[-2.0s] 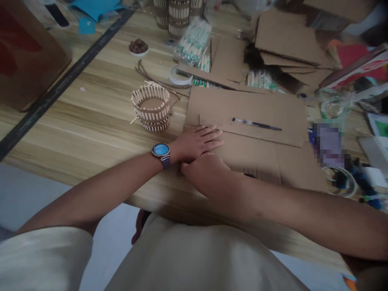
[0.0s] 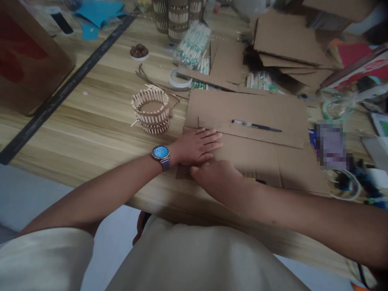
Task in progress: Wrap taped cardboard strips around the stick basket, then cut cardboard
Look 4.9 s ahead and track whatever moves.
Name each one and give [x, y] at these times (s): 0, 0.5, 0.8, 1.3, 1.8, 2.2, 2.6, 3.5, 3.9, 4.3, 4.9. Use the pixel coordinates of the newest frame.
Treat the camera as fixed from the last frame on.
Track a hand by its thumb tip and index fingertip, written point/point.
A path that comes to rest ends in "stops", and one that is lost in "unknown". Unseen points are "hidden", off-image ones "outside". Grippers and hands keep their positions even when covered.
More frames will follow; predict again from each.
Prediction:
yellow and black utility knife: [253, 180] [240, 176] [225, 178] [298, 186] [283, 189] [254, 189] [293, 201] [270, 157] stops
large cardboard sheet: [249, 141] [245, 139] [245, 139] [245, 138] [238, 139] [237, 137] [236, 137] [238, 138] [242, 138] [238, 138] [238, 140]
left hand: [211, 156]/[220, 144] [211, 154]/[219, 143] [212, 154]/[220, 143] [211, 154]/[219, 143] [218, 162]/[224, 149] [216, 163]/[222, 149] [217, 164]/[221, 149] [172, 157]/[164, 147] [180, 166]/[176, 152] [176, 167]/[173, 150] [168, 163]/[165, 140]
right hand: [210, 174]/[202, 176] [241, 176]/[241, 176] [230, 177]/[229, 178] [241, 179]/[236, 179] [232, 176]/[227, 176] [272, 192]/[264, 191] [305, 202]/[296, 195] [305, 203]/[294, 188] [303, 205]/[292, 190] [304, 207]/[288, 183] [308, 207]/[306, 181]

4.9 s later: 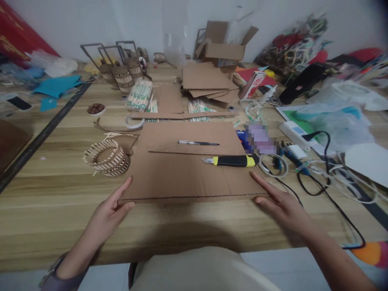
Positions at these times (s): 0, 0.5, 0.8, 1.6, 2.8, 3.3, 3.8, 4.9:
yellow and black utility knife: [231, 161] [231, 161] [231, 161] [231, 161] [230, 160] [230, 174] [279, 179] [265, 190]
large cardboard sheet: [190, 158] [192, 159] [191, 159] [185, 156] [183, 155] stops
left hand: [133, 200]/[129, 178] [128, 196]/[130, 185] [133, 203]/[142, 200] [130, 202]/[144, 196] [201, 223]/[207, 211] unknown
right hand: [256, 195]/[251, 173] [265, 188]/[255, 170] [260, 191]/[253, 178] [249, 188]/[236, 173] [234, 167]/[229, 164] [240, 179]/[235, 183] [282, 192]/[278, 180] [278, 201]/[267, 187]

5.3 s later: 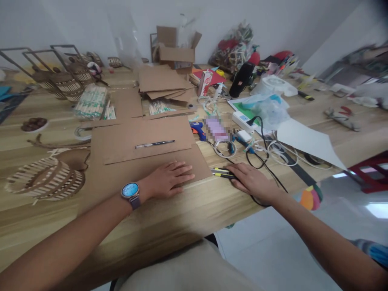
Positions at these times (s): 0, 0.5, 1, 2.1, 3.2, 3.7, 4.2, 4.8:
yellow and black utility knife: [227, 174] [227, 172] [229, 178] [225, 179] [219, 178] [214, 184] [208, 184] [225, 185]
left hand: [184, 190]/[193, 177] [184, 186]/[193, 175] [185, 185]/[194, 175] [187, 178]/[194, 170] [180, 172]/[187, 164] [180, 171]/[187, 164] [180, 171]/[187, 164] [174, 164]/[182, 156]
right hand: [231, 179]/[224, 169] [231, 178]/[225, 167] [234, 184]/[227, 173] [229, 187]/[225, 175] [222, 186]/[220, 174] [217, 191]/[215, 177] [213, 193]/[210, 180] [227, 194]/[226, 181]

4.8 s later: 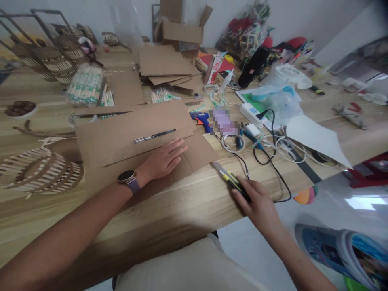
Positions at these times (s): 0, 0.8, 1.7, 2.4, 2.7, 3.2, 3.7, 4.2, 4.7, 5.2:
yellow and black utility knife: [232, 181] [212, 182] [210, 183] [201, 191] [196, 192] [189, 194] [197, 180] [192, 181] [189, 187] [181, 193]
left hand: [180, 158]/[187, 149] [177, 157]/[184, 148] [156, 172]/[164, 160] [157, 172]/[163, 159] [157, 171]/[163, 159] [158, 170]/[164, 158] [143, 176]/[152, 161] stops
right hand: [234, 190]/[233, 176] [215, 188]/[212, 175] [212, 191]/[209, 177] [204, 197]/[203, 183] [199, 200]/[198, 185] [193, 204]/[193, 187] [198, 186]/[196, 173] [194, 190]/[191, 176] [191, 194]/[189, 180] [183, 202]/[181, 186]

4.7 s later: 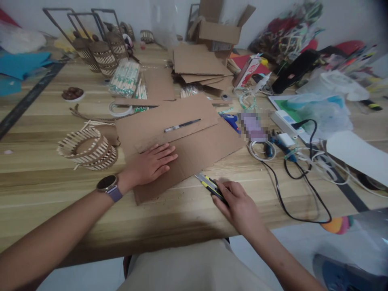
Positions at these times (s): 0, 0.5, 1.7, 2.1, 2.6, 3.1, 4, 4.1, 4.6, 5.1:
yellow and black utility knife: [212, 187] [203, 191] [191, 199] [184, 200] [193, 198] [188, 206] [197, 203] [199, 203] [207, 196] [208, 193]
right hand: [214, 194]/[212, 180] [206, 200]/[204, 185] [194, 206]/[193, 191] [189, 209]/[189, 193] [195, 205]/[194, 189] [192, 213]/[189, 197] [201, 213]/[199, 195] [201, 213]/[200, 195] [210, 205]/[210, 190] [210, 204]/[208, 188]

